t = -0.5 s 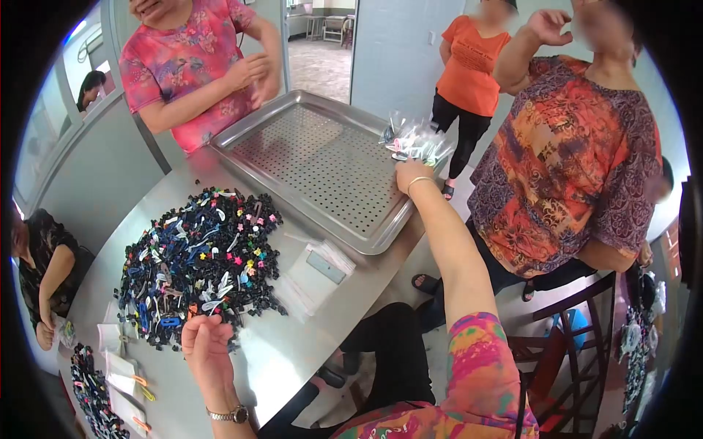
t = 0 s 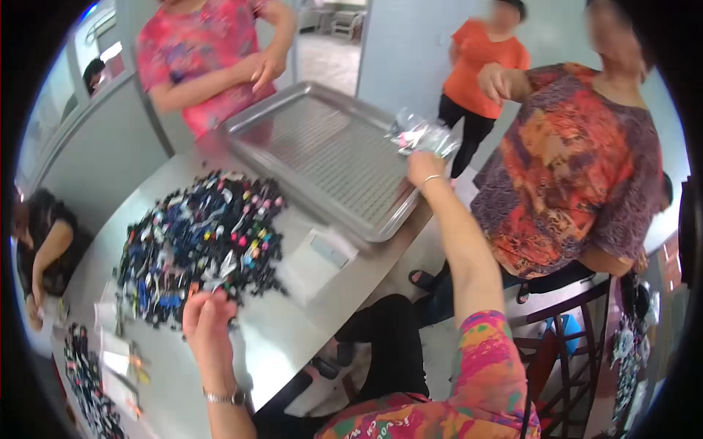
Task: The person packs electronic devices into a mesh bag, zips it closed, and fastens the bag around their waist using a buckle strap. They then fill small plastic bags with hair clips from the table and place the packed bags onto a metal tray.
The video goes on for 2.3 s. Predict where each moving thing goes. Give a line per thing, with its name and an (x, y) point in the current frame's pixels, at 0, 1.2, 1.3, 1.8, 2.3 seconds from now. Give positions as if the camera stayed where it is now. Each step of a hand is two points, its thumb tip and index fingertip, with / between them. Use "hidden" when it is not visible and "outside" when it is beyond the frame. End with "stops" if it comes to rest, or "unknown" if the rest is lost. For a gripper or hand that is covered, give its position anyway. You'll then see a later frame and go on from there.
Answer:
empty clear plastic bag: (319, 262) (328, 264) (332, 262) (313, 253) (280, 279)
left hand: (207, 301)/(209, 294) (312, 266)/(308, 269) (312, 266)/(309, 268) (282, 255)/(280, 256) (254, 281)/(243, 270)
right hand: (417, 165)/(417, 163) (359, 265)/(363, 245) (368, 263)/(372, 245) (347, 259)/(350, 240) (290, 255)/(291, 258)

